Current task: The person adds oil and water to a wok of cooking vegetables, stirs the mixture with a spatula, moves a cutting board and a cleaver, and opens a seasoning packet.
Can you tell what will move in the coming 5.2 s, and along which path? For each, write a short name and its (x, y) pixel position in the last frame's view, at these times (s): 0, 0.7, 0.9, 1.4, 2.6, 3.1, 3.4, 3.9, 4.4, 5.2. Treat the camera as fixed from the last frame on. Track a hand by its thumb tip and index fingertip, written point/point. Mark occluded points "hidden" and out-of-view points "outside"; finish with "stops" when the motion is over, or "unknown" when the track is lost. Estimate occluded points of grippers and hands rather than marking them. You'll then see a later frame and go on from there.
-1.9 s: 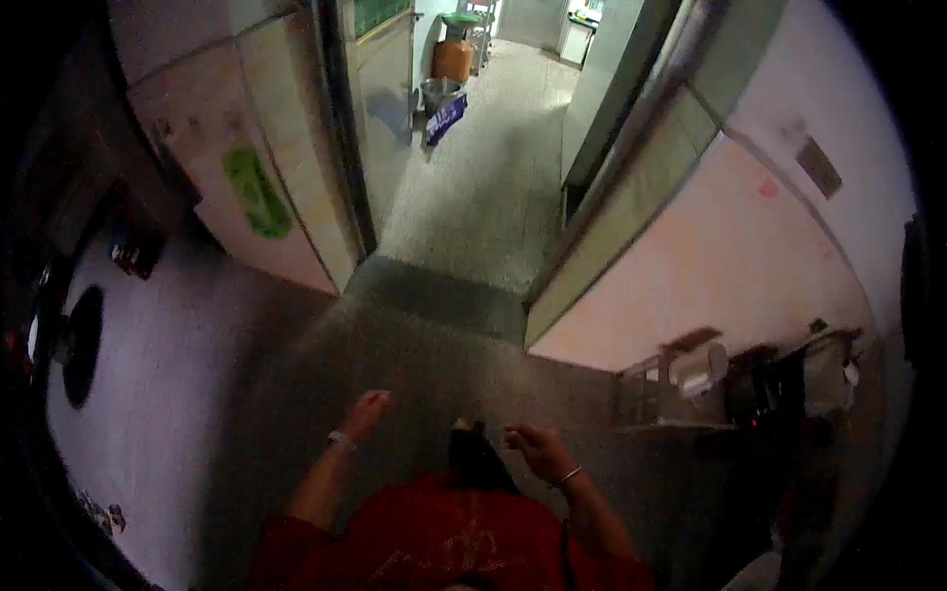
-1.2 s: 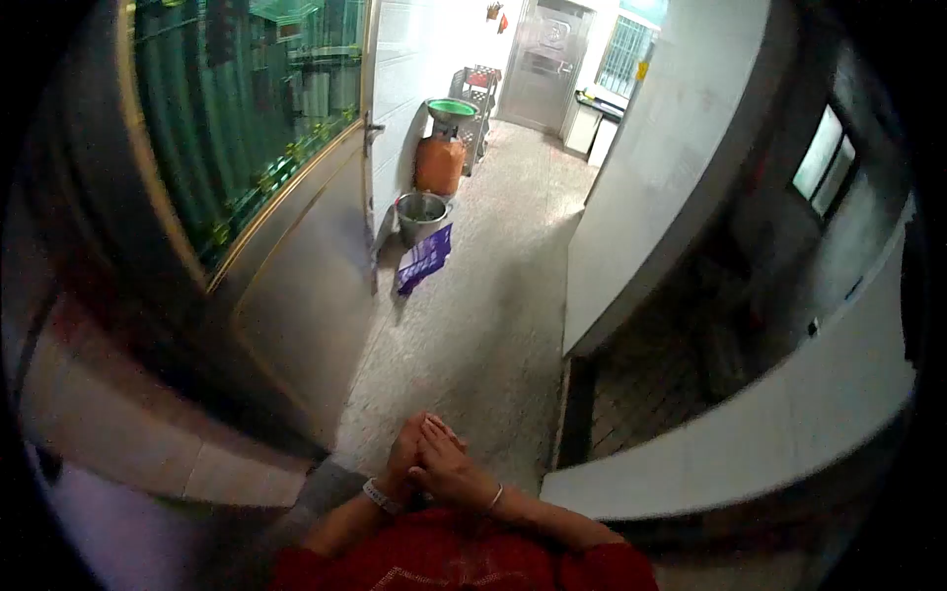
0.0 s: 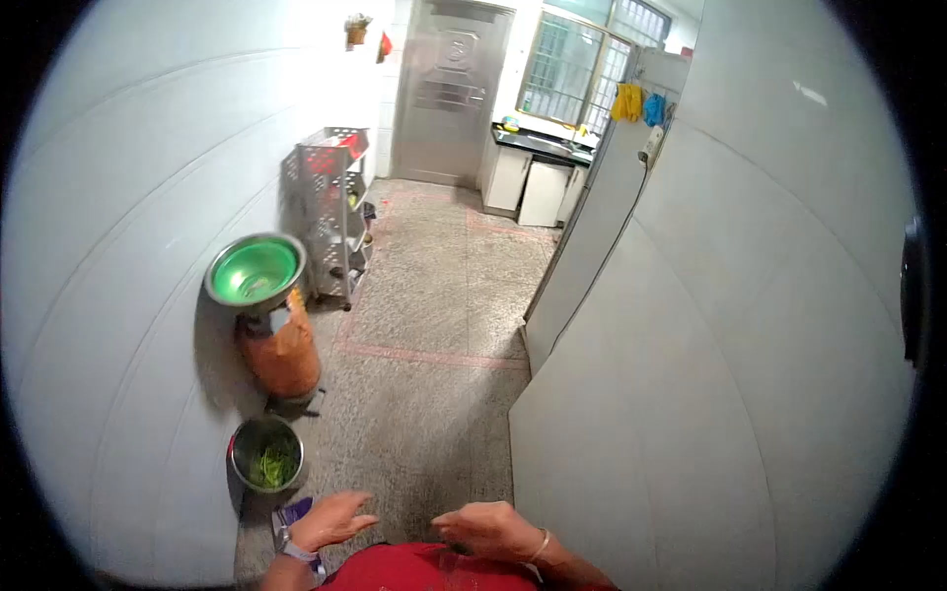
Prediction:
metal spatula with black handle: hidden hidden hidden hidden hidden (705, 209) (705, 209) (709, 213) (723, 215) (723, 221)
left hand: (376, 524)/(370, 502) (463, 252)/(453, 253) (455, 234)/(447, 235) (502, 188)/(504, 191) (589, 187)/(594, 194) (628, 205)/(627, 210) (649, 212)/(649, 215) (669, 212)/(667, 214) (681, 213)/(680, 215) (692, 200)/(693, 204)
right hand: (448, 536)/(440, 524) (515, 225)/(510, 216) (513, 184)/(516, 173) (538, 153)/(547, 153) (624, 179)/(625, 182) (664, 194)/(664, 195) (685, 198)/(685, 199) (703, 209)/(704, 206) (723, 209)/(724, 210) (728, 216)/(727, 216)

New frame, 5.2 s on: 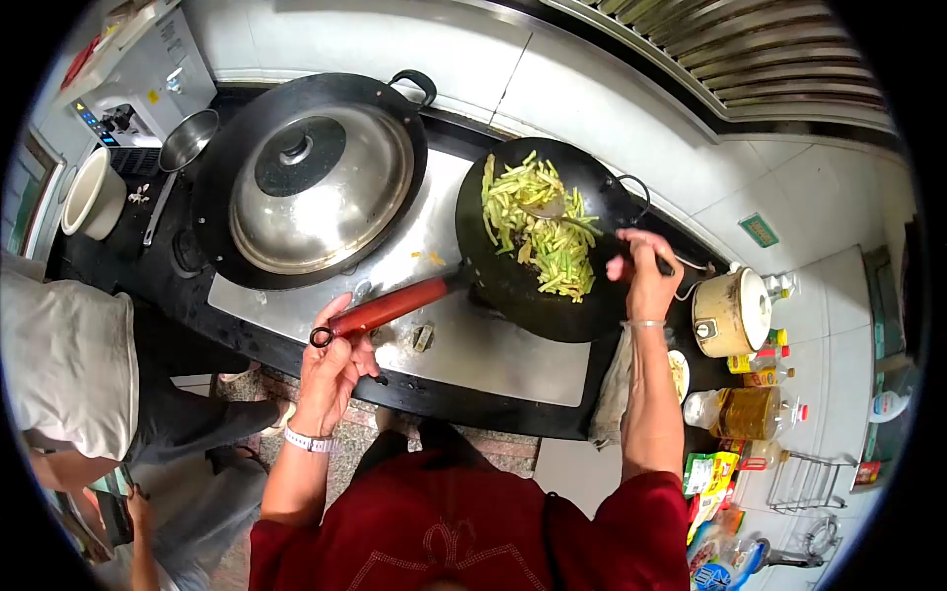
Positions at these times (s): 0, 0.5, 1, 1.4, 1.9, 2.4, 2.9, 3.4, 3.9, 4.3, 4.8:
metal spatula with black handle: (595, 232) (662, 302) (591, 279) (673, 290) (607, 185) (584, 293) (629, 273) (619, 251) (608, 289) (608, 296) (629, 276)
left hand: (351, 338)/(353, 308) (353, 316)/(359, 302) (352, 316)/(357, 301) (351, 315)/(356, 300) (350, 315)/(356, 301) (354, 316)/(357, 301) (355, 317)/(359, 302) (354, 316)/(358, 301) (353, 313)/(357, 299) (350, 308)/(353, 296) (347, 308)/(350, 295)
right hand: (648, 230)/(637, 230) (703, 267)/(692, 277) (634, 289)/(623, 288) (706, 276)/(696, 277) (643, 191)/(631, 192) (625, 312)/(617, 311) (677, 244)/(669, 255) (650, 244)/(641, 249) (652, 312)/(640, 310) (643, 314)/(635, 313) (674, 302)/(661, 297)

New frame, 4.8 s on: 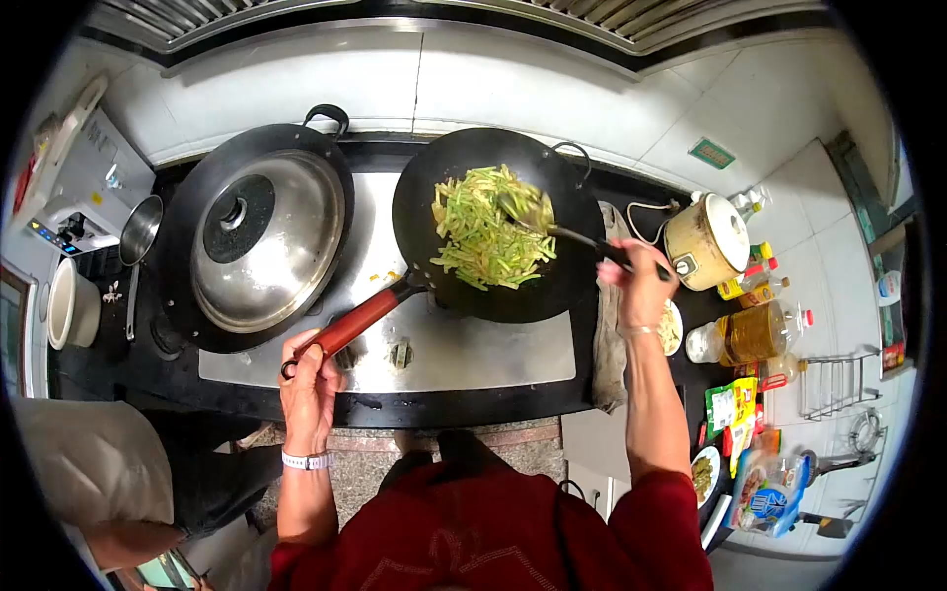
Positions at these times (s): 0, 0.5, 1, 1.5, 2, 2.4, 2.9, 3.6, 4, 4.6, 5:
metal spatula with black handle: (580, 238) (566, 257) (575, 257) stops
large clear jug of cooking oil: (762, 331) (762, 331) (762, 331) (762, 331) (762, 331) (762, 331) (762, 331) (763, 332) (765, 334) (792, 350) (708, 390)
red oil jug cap: (808, 318) (808, 318) (808, 318) (817, 324) (820, 318) (822, 313) (703, 395) stops
left hand: (312, 347)/(313, 334) (309, 344)/(311, 330) (303, 341)/(311, 325) (338, 391)/(351, 377) (473, 395)/(479, 385) (522, 380)/(521, 370) (555, 378)/(550, 366) (568, 374)/(562, 365) (584, 383)/(577, 374) (647, 394)/(648, 384) (639, 379)/(653, 372)
right hand: (630, 250)/(616, 249) (621, 258)/(617, 258) (662, 294)/(654, 287) (815, 329)/(812, 333) (808, 308)/(807, 314) (818, 316)/(820, 307) (705, 400)/(711, 393) (801, 313)/(803, 313) (818, 310)/(817, 312) (869, 320)/(870, 308) (863, 372)/(871, 339)

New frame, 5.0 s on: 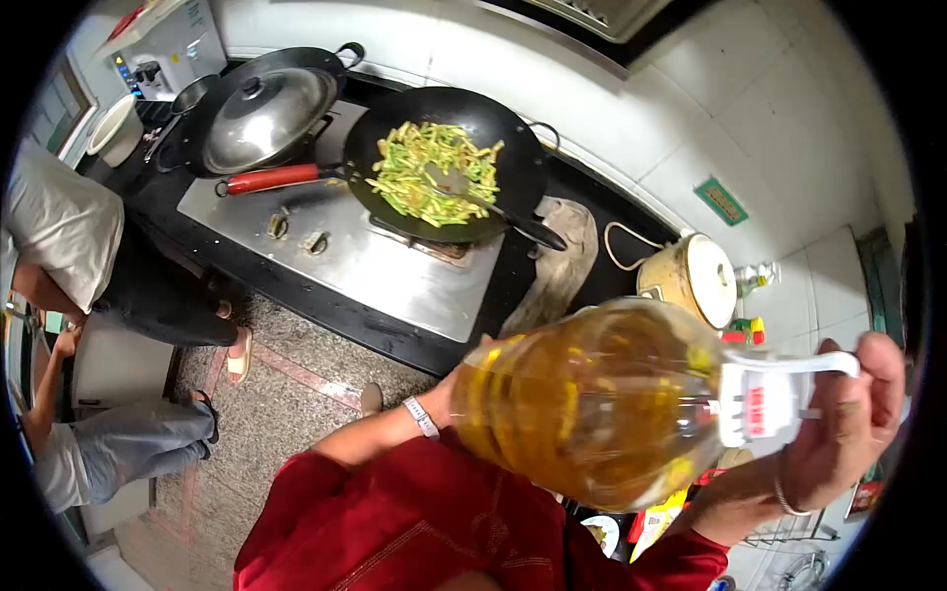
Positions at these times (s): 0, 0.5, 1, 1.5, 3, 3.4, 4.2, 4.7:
large clear jug of cooking oil: (599, 405) (316, 330) (308, 307) (312, 296) (324, 280) (327, 279) (319, 292) (358, 308)
right hand: (843, 394)/(861, 342) (316, 318)/(310, 246) (309, 262)/(319, 207) (329, 241)/(344, 197) (345, 229)/(361, 192) (348, 230)/(364, 192) (347, 234)/(363, 196) (457, 199)/(469, 179)

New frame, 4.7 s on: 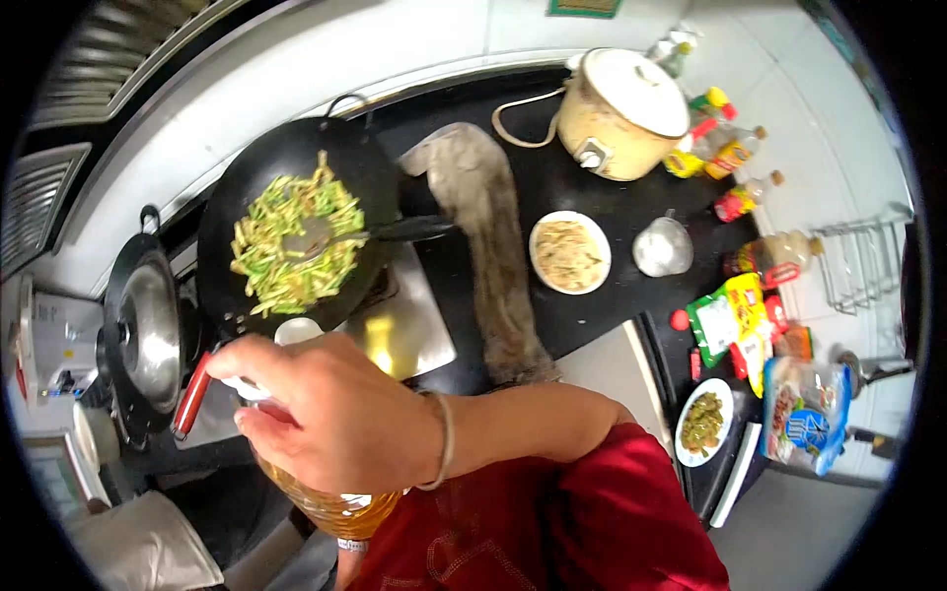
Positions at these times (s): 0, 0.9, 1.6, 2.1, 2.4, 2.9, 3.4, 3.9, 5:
metal spatula with black handle: (365, 235) (365, 235) (365, 235) (365, 235) (365, 235) (365, 235) (365, 235) (365, 235) (229, 312)
black wok with red handle: (299, 229) (299, 229) (299, 229) (299, 229) (299, 229) (299, 229) (299, 229) (299, 229) (266, 247)
large clear jug of cooking oil: (329, 465) (827, 243) (743, 193) stops
red oil jug cap: (679, 319) (679, 319) (679, 319) (679, 319) (675, 319) (804, 157) (798, 157) stops
left hand: (296, 442)/(326, 410) (565, 395)/(582, 383) (494, 415)/(509, 401) (510, 383)/(522, 367) (520, 375)/(532, 363) (506, 381)/(521, 366) (491, 389)/(505, 371) (465, 422)/(482, 403) (169, 432)/(173, 408)

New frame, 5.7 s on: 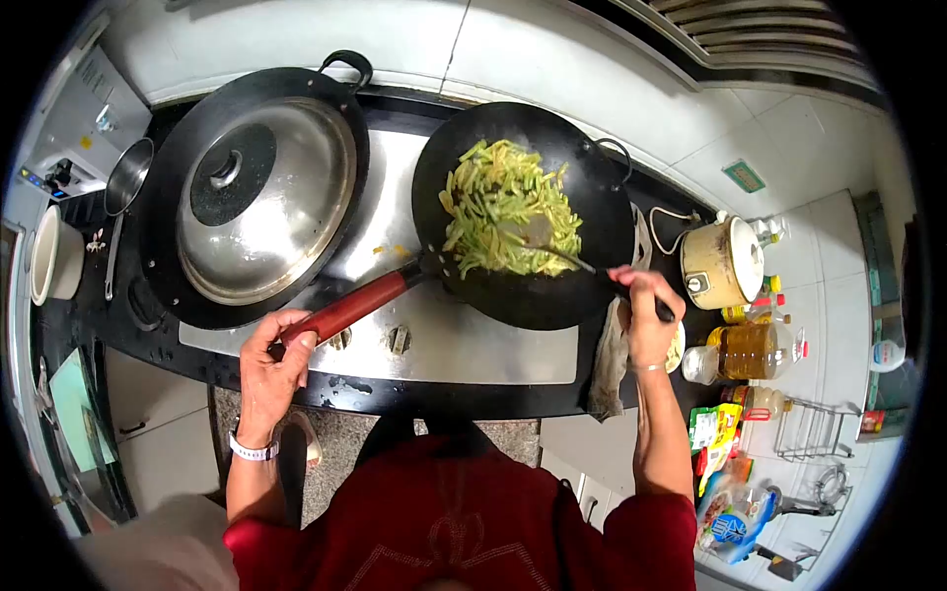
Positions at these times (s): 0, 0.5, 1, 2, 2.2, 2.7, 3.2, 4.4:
metal spatula with black handle: (587, 267) (628, 225) (566, 257) (551, 253) (572, 212) (660, 256) (642, 274) (656, 289)
left hand: (312, 335)/(309, 322) (323, 339)/(319, 312) (325, 343)/(321, 315) stops
right hand: (636, 271)/(621, 274) (663, 220)/(649, 225) (616, 269)/(600, 271) (635, 244)/(618, 250) (641, 215)/(623, 217) (719, 231)/(698, 246) (704, 236)/(684, 249) (701, 275)/(685, 283)

